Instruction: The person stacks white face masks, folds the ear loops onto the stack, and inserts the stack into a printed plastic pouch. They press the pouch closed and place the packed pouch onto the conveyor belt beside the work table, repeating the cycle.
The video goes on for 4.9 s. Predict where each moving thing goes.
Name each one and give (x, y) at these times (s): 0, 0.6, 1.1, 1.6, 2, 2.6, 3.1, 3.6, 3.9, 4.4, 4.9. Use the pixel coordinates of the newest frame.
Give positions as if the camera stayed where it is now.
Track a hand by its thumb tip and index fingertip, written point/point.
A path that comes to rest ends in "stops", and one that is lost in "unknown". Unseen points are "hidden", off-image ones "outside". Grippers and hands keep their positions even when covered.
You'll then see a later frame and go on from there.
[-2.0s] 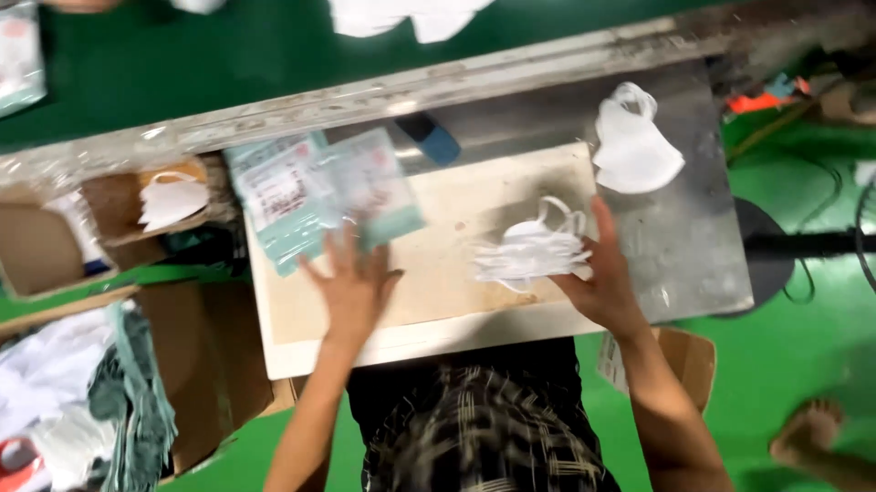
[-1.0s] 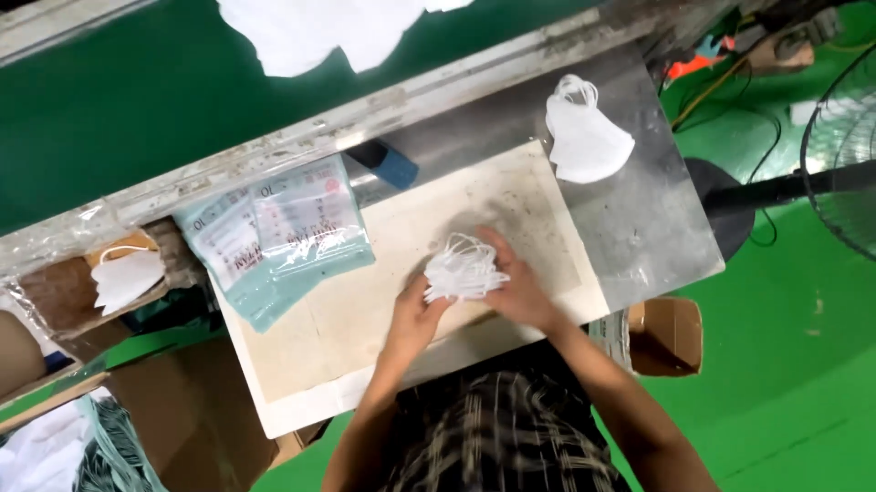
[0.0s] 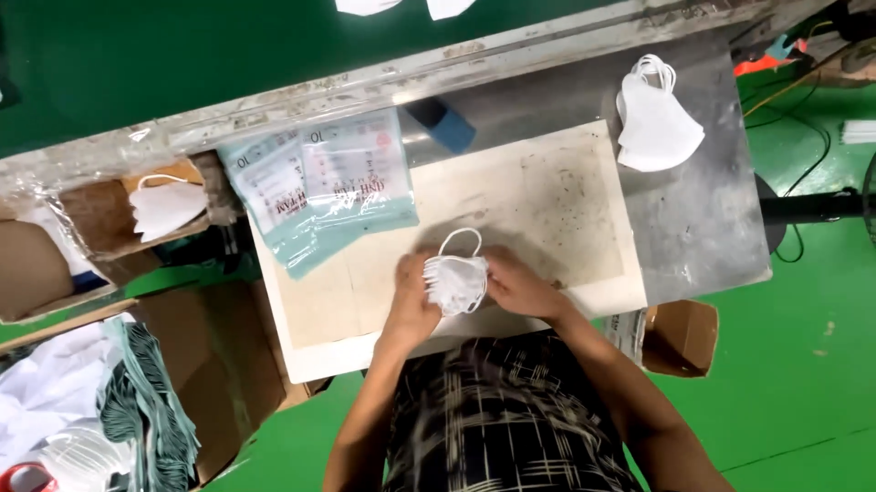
stack of white face masks: (456, 280) (472, 270) (453, 297) (449, 285) (473, 289) (454, 277) (400, 299) (393, 330) (385, 313) (236, 171) (72, 92)
printed teal plastic pouch: (360, 175) (391, 204) (390, 205) (400, 209) (412, 229) (365, 250) (374, 299) (395, 313) (384, 301) (214, 160) (69, 85)
left hand: (435, 294)/(432, 254) (409, 275)/(409, 255) (400, 279)/(403, 261) (415, 284)/(415, 272) (417, 281)/(415, 277) (431, 293)/(425, 281) (488, 320)/(493, 321) (373, 309)/(372, 299) (365, 305)/(365, 295) (136, 185)/(124, 178) outside
right hand: (483, 274)/(471, 253) (492, 256)/(482, 247) (467, 285)/(461, 273) (466, 264)/(456, 254) (480, 269)/(476, 259) (467, 262)/(460, 249) (453, 287)/(444, 275) (450, 300)/(428, 274) (434, 272)/(430, 260) (470, 187)/(476, 131) (479, 29)/outside

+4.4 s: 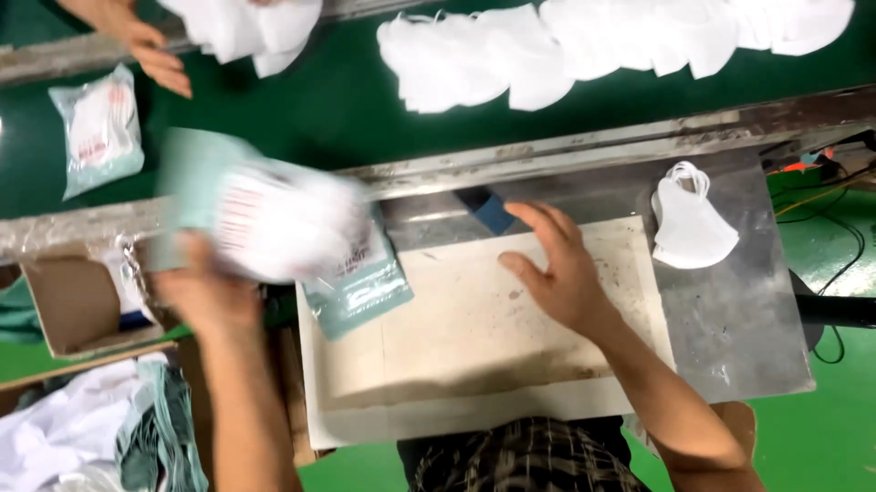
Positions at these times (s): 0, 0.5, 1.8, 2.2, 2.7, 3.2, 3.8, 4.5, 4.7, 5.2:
stack of white face masks: (285, 225) (163, 153) (163, 153) (163, 153) hidden hidden hidden hidden hidden hidden
printed teal plastic pouch: (267, 215) (39, 170) stops
stack of white face masks: (472, 57) (459, 60) (438, 405) (474, 347) (452, 325) (441, 318) (422, 319) (441, 322) (444, 305) (446, 329)
printed teal plastic pouch: (356, 284) (356, 284) (356, 284) (356, 284) (356, 284) (314, 263) (337, 272) (350, 295) (341, 308) (428, 332)
left hand: (191, 231)/(180, 224) (421, 67)/(348, 14) (419, 379)/(421, 353) (449, 376)/(443, 350) (451, 333)/(431, 301) (332, 297)/(330, 287) (369, 308)/(363, 305) (416, 330)/(404, 313) (417, 324)/(405, 306) (461, 392)/(461, 379)
right hand: (503, 258)/(513, 209) (513, 116)/(514, 86) (569, 286)/(544, 243) (522, 295)/(499, 268) (456, 352)/(448, 293) (451, 305)/(446, 294) (428, 305)/(423, 297) (479, 296)/(470, 245) (456, 334)/(463, 286) (473, 329)/(471, 324)

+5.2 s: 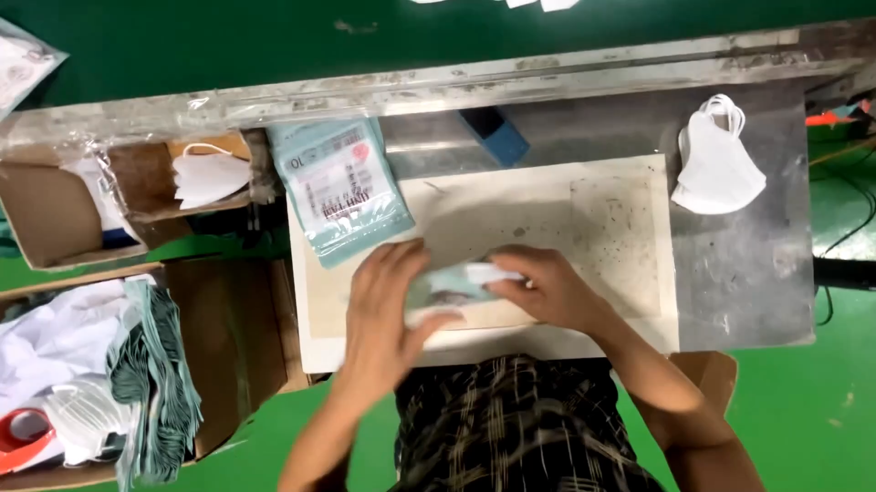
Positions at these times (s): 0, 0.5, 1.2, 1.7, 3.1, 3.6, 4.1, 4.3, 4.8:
stack of white face masks: (463, 283) (450, 305) (305, 140) (148, 63) stops
printed teal plastic pouch: (449, 284) (454, 290) (286, 116) (140, 81) stops
stack of white face masks: hidden hidden outside outside (504, 230) (471, 294) (444, 279) (446, 268) (409, 272)
printed teal plastic pouch: (345, 195) (345, 195) (345, 195) (345, 195) (345, 195) (345, 195) (345, 195) (345, 195) (275, 205)
left hand: (476, 347)/(476, 335) (423, 286)/(418, 282) (216, 136)/(181, 122) outside (481, 265)/(475, 250) (451, 307)/(453, 277) (444, 284)/(435, 262) (364, 260)/(364, 243) (352, 256)/(354, 246)
right hand: (491, 285)/(489, 280) (502, 268)/(511, 262) (576, 205)/(594, 159) (744, 5)/outside (505, 270)/(538, 190) (495, 235)/(462, 231) (465, 277)/(454, 252) (464, 260)/(459, 244) (421, 252)/(418, 244)

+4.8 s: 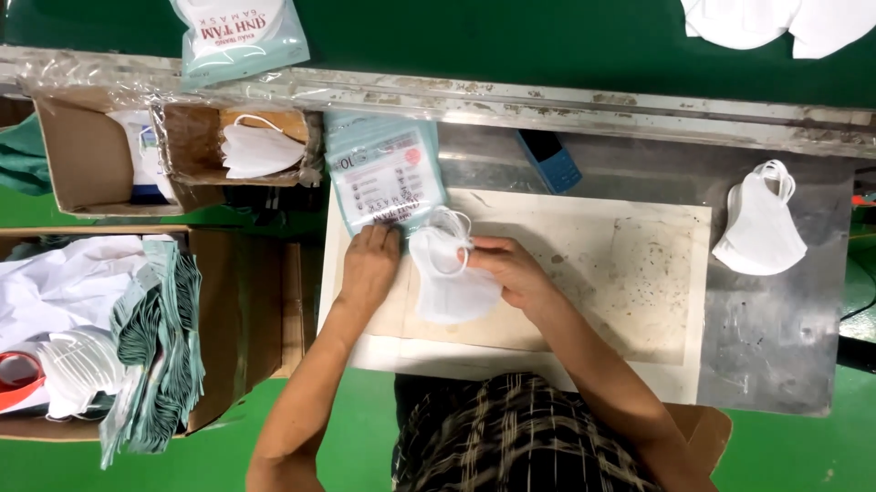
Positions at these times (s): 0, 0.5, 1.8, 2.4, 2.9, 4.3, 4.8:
stack of white face masks: (452, 273) (448, 265) (443, 277) (464, 325) (484, 303) outside outside
printed teal plastic pouch: (387, 187) (389, 181) (421, 276) (474, 306) (483, 294) outside outside
left hand: (388, 245)/(391, 235) (394, 255)/(395, 246) (484, 297)/(488, 290) (464, 297)/(465, 281) (467, 290)/(470, 279) unknown
right hand: (461, 254)/(455, 245) (459, 249)/(451, 242) (510, 282)/(502, 265) (526, 307)/(512, 286) (534, 287)/(535, 282) (534, 343)/(518, 331) (548, 350)/(533, 339)

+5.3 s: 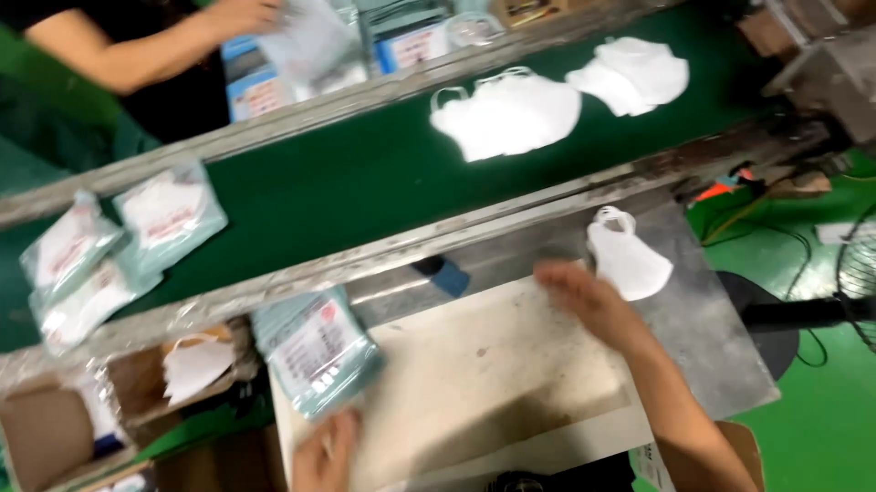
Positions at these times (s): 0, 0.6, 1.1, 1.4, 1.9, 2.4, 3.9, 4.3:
stack of white face masks: (506, 116) (517, 124) (464, 354) (456, 381) (411, 419) (433, 395) (425, 426) (416, 425)
printed teal plastic pouch: (322, 353) (322, 353) (322, 353) (322, 353) (322, 353) (322, 353) (362, 372) (375, 379)
right hand: (550, 294)/(538, 276) (539, 163)/(548, 129) (475, 379)/(482, 301) (459, 393)/(459, 318) (516, 356)/(496, 335) (456, 409)/(439, 389) (426, 398)/(423, 383) (433, 386)/(425, 375)

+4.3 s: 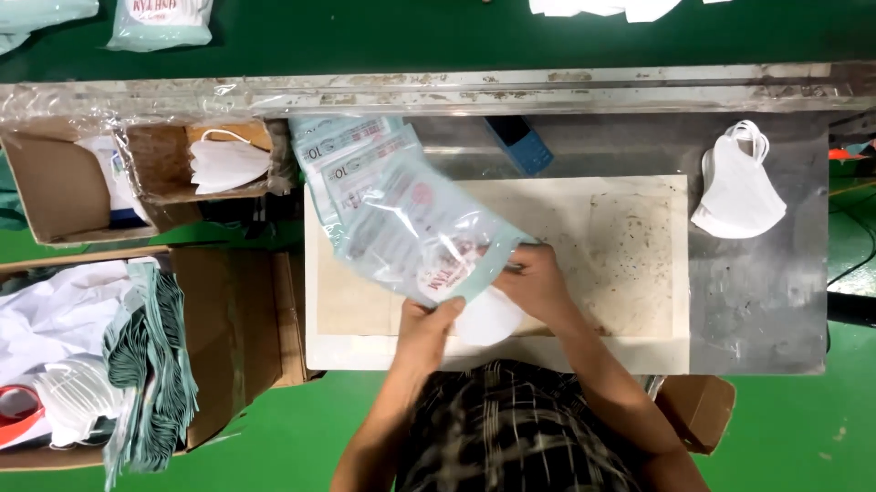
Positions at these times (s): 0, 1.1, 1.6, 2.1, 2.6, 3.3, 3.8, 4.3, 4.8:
stack of white face masks: (472, 298) (497, 384) (527, 366) (549, 321) (581, 308) (388, 44) outside stops
printed teal plastic pouch: (435, 239) (495, 355) (517, 346) (535, 310) (568, 299) (378, 60) outside stops
left hand: (453, 301)/(445, 276) (481, 332)/(483, 318) (468, 318)/(467, 308) (484, 305)/(490, 289) (521, 298)/(525, 282) (375, 184)/(398, 170) (568, 277)/(573, 272) (537, 86)/(517, 58) outside
right hand: (494, 267)/(489, 253) (510, 341)/(493, 324) (554, 311)/(559, 305) (559, 295)/(560, 289) (552, 299)/(559, 279) (573, 261)/(584, 236) (567, 262)/(564, 244) (712, 181)/(728, 158) (686, 54)/(707, 13)

